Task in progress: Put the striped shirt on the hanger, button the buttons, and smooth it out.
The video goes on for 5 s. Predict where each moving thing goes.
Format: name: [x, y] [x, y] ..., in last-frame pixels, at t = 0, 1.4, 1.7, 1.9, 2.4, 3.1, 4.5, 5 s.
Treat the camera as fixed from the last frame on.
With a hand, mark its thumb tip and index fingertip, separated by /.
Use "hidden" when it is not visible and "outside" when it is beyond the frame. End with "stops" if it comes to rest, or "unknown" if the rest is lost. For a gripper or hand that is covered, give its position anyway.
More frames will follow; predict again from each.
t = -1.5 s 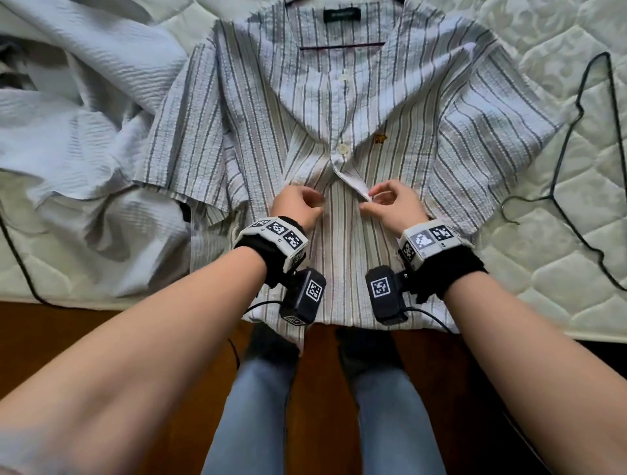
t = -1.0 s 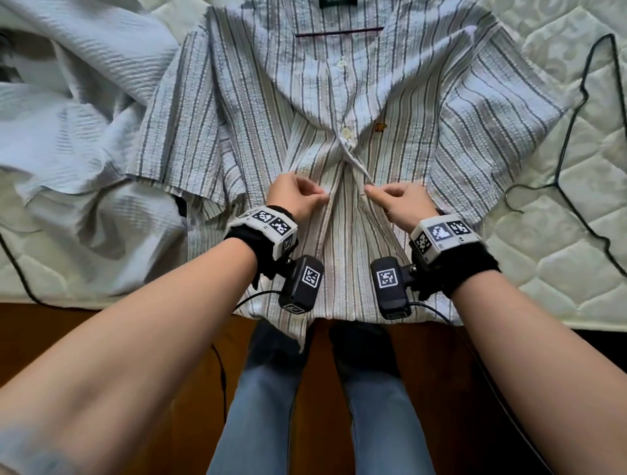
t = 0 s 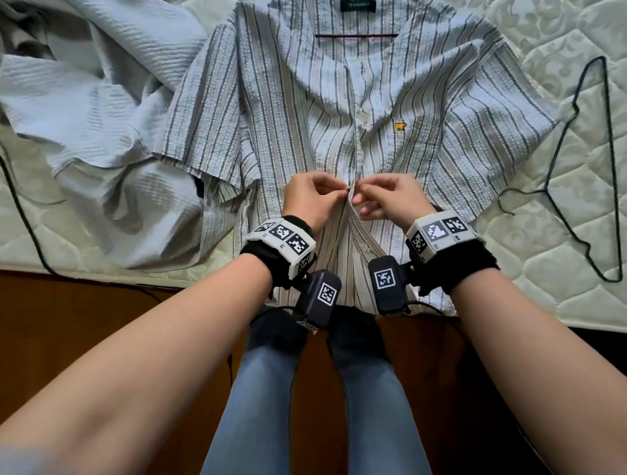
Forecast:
striped short-sleeved shirt: [357, 145] [356, 154] [354, 153] [354, 155] [354, 159] [356, 159] [350, 167] [348, 168]
left hand: [347, 192]/[346, 186] [345, 196]/[336, 205] [337, 244]/[338, 241] [339, 251]/[337, 242] [340, 248]/[337, 249] [346, 258]/[346, 256] [349, 258]/[335, 253] [328, 298]/[332, 290]
right hand: [360, 186]/[355, 188] [363, 209]/[364, 223] [363, 255]/[369, 252] [372, 252]/[369, 249] [367, 255]/[365, 258] [358, 261]/[361, 250] [363, 262]/[357, 269] [367, 314]/[368, 317]

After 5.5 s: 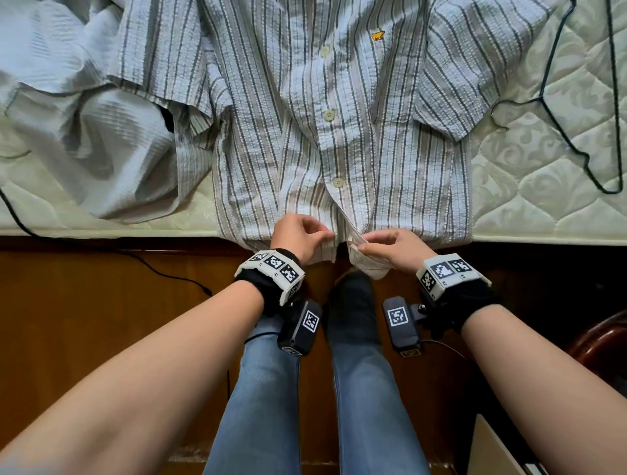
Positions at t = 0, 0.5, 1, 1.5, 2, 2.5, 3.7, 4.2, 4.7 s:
striped short-sleeved shirt: [328, 86] [327, 84] [326, 85] [325, 82] [324, 84] [324, 89] [319, 94] [315, 107] [314, 108]
left hand: [334, 231]/[328, 235] [335, 233]/[332, 232] [336, 230]/[337, 227] [328, 234]/[324, 229] [328, 235]/[323, 229] [300, 219]/[294, 221] [164, 202]/[173, 210] [227, 248]/[200, 243] [265, 227]/[259, 234]
right hand: [358, 247]/[352, 242] [347, 242]/[343, 234] [340, 234]/[345, 234] [331, 236]/[338, 234] [335, 231]/[340, 232] [362, 215]/[359, 217] [484, 230]/[485, 233] [430, 280]/[447, 281] [428, 266]/[442, 275]

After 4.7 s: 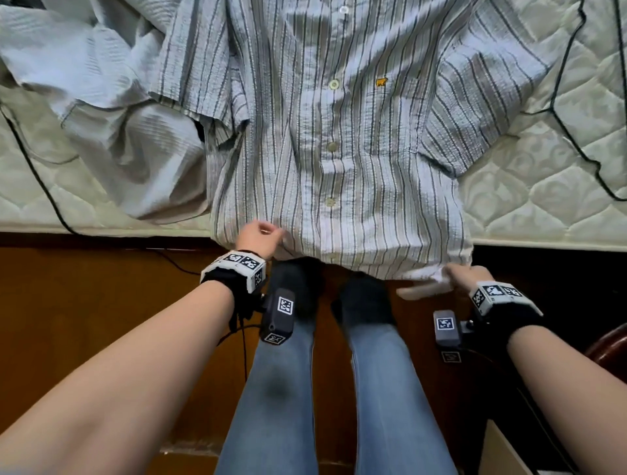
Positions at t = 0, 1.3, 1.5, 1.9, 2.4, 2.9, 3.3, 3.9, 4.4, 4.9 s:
striped short-sleeved shirt: [333, 118] [330, 118] [329, 118] [326, 117] [314, 113] [322, 118] [324, 116] [333, 116] [334, 118] [352, 101]
left hand: [285, 228]/[280, 235] [329, 286]/[329, 288] [312, 269]/[316, 271] [345, 184]/[332, 177] [398, 144]/[384, 111] [415, 161]/[423, 109] [404, 162]/[405, 112] [373, 181]/[367, 141] [371, 177]/[367, 145] [186, 86]/[151, 63]
right hand: [440, 267]/[453, 277] [440, 280]/[446, 276] [453, 300]/[468, 289] [461, 179]/[470, 184] [500, 110]/[506, 112] [540, 130]/[549, 133] [514, 140]/[508, 170] [515, 130]/[534, 162] [504, 158]/[521, 148] [320, 114]/[316, 104]

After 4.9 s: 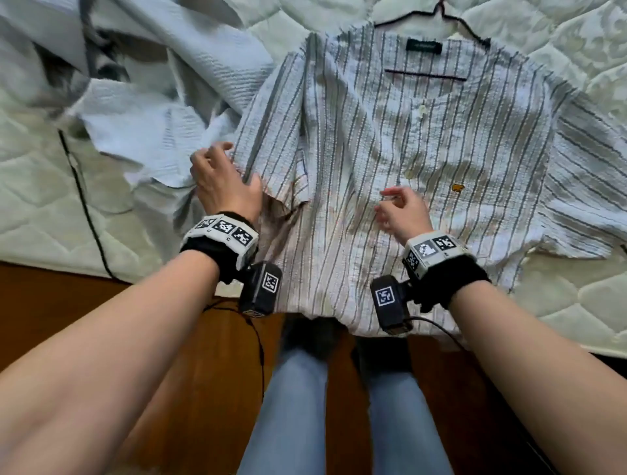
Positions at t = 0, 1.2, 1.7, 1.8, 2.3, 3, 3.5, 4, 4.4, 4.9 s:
striped short-sleeved shirt: [407, 186] [402, 187] [405, 190] [405, 190] [399, 197] [409, 202] [406, 206] [405, 209] [404, 212] [420, 208]
left hand: [257, 171]/[228, 148] [166, 115]/[166, 127] [251, 258]/[254, 256] [260, 258]/[258, 255] [235, 252]/[236, 248] [285, 277]/[269, 275] [286, 288]/[257, 273] [241, 285]/[235, 279] [254, 294]/[242, 287] [320, 306]/[314, 280]
right hand: [380, 205]/[378, 196] [311, 194]/[304, 188] [399, 261]/[394, 255] [427, 275]/[425, 269] [503, 309]/[503, 308] [509, 320]/[514, 323] [493, 325]/[503, 333] [543, 343]/[541, 337] [514, 342]/[520, 344] [511, 354]/[522, 335]

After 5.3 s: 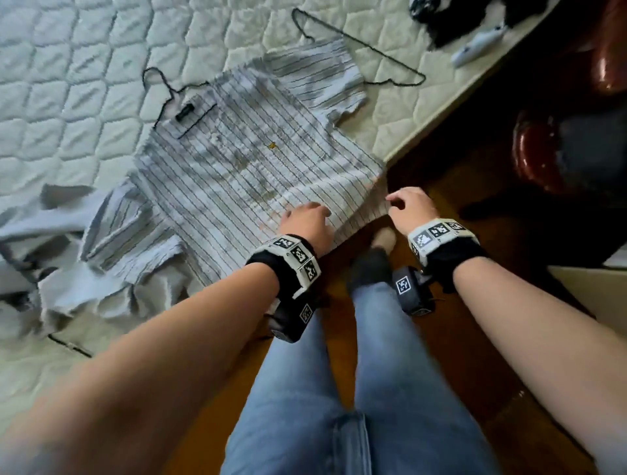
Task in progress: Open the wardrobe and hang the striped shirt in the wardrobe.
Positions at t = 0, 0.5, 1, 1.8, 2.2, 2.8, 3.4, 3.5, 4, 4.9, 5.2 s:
left hand: [327, 224]/[330, 211] [584, 368]/[594, 344] outside unknown
right hand: [393, 207]/[386, 199] [610, 402]/[595, 381] outside unknown

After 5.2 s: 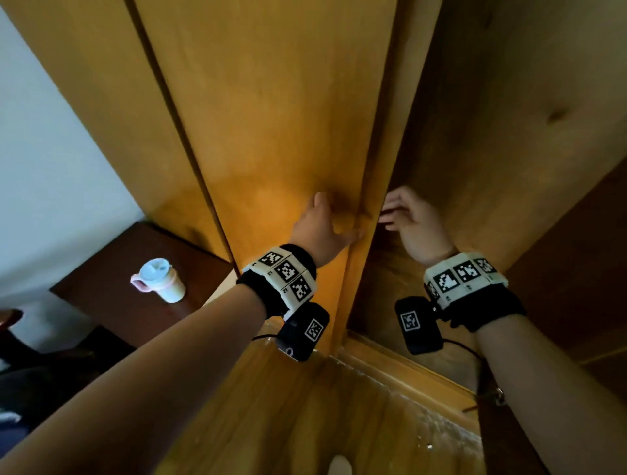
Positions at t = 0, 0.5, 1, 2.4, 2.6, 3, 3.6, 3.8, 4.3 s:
wooden wardrobe door: [284, 137] [170, 210] [55, 228] hidden hidden hidden hidden hidden hidden
left hand: [363, 230]/[332, 201] [219, 312]/[178, 282] outside outside unknown
right hand: [393, 209]/[380, 204] [232, 307]/[211, 291] [35, 355]/[11, 316] outside outside unknown

